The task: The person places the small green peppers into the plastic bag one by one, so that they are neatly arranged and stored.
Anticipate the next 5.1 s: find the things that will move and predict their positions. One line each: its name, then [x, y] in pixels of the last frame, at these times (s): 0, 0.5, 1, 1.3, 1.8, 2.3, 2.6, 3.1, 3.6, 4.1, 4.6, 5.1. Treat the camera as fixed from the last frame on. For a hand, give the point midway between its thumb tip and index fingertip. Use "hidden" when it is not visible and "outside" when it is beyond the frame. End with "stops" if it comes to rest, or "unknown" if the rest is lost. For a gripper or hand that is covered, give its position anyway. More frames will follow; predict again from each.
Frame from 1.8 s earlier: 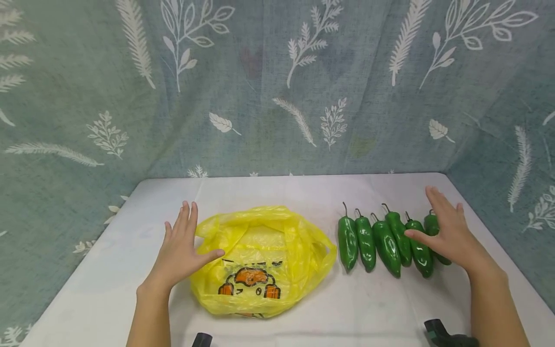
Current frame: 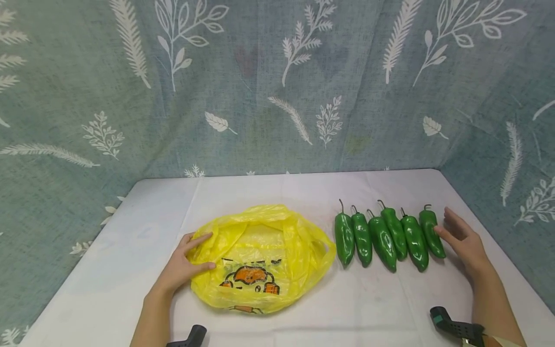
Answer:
green pepper: [431, 232] [431, 232] [439, 229] [443, 225] [445, 219] [426, 211] [406, 206] [376, 202] [346, 206] [310, 215] [278, 219] [266, 223]
right hand: [430, 217] [424, 221] [426, 220] [432, 219] [435, 213] [415, 205] [393, 201] [363, 199] [334, 204] [298, 214] [267, 217] [256, 221]

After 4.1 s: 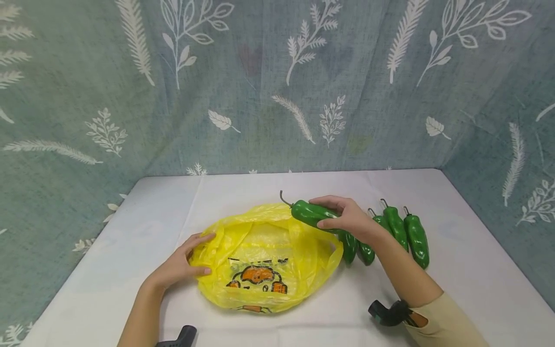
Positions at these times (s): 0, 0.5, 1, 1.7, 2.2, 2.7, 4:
green pepper: [315, 214] [282, 218] [270, 222] [272, 229] stops
right hand: [302, 213] [271, 215] [260, 220] [260, 227] [260, 225] [259, 221] [308, 210]

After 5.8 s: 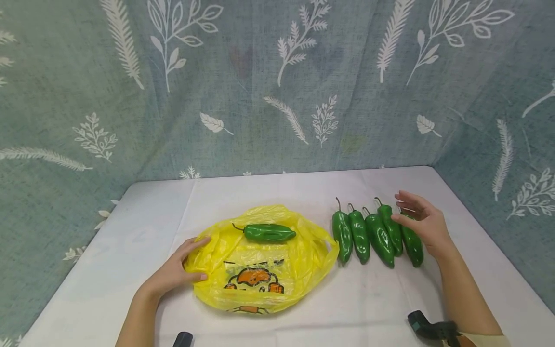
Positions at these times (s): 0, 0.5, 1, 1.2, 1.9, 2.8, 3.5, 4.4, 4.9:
green pepper: [412, 241] [412, 241] [412, 241] [412, 241] [421, 237] [424, 232] [419, 220] [401, 216] [397, 214]
right hand: [385, 203] [397, 204] [400, 211] [399, 213] [398, 218] [402, 219] [399, 210] [381, 208] [373, 209]

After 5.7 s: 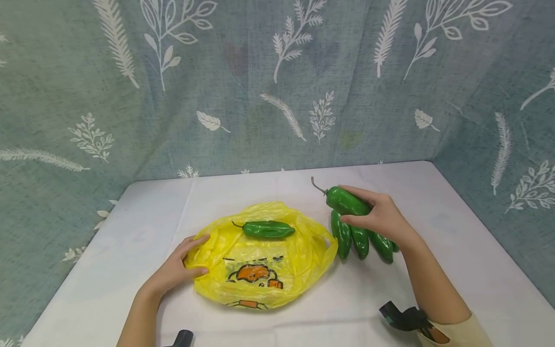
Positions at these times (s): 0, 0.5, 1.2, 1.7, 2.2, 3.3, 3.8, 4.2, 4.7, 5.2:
green pepper: [349, 204] [321, 210] [290, 224] [275, 237] [263, 243] stops
right hand: [328, 203] [301, 209] [271, 225] [256, 238] [248, 246] [248, 238] [249, 233] [258, 229] [270, 225] [283, 218]

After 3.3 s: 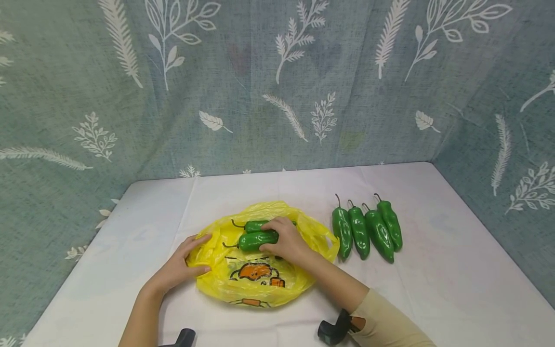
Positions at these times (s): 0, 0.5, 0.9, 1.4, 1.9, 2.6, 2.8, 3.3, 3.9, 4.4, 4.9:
right hand: [250, 238] [251, 232] [260, 228] [272, 224] [285, 218] [308, 207] [315, 206] [334, 201] [355, 196] [371, 192] [377, 196]

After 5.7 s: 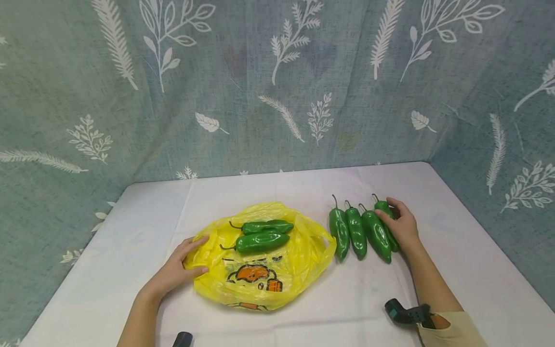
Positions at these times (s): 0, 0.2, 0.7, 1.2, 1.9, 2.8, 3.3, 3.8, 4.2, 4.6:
green pepper: [388, 224] [390, 223] [394, 222] [397, 222] [396, 217] [396, 205] [385, 201] [368, 196] [352, 197] [336, 196]
right hand: [372, 203] [375, 203] [380, 203] [380, 207] [381, 202] [383, 190] [370, 189] [352, 188] [334, 188] [318, 188]

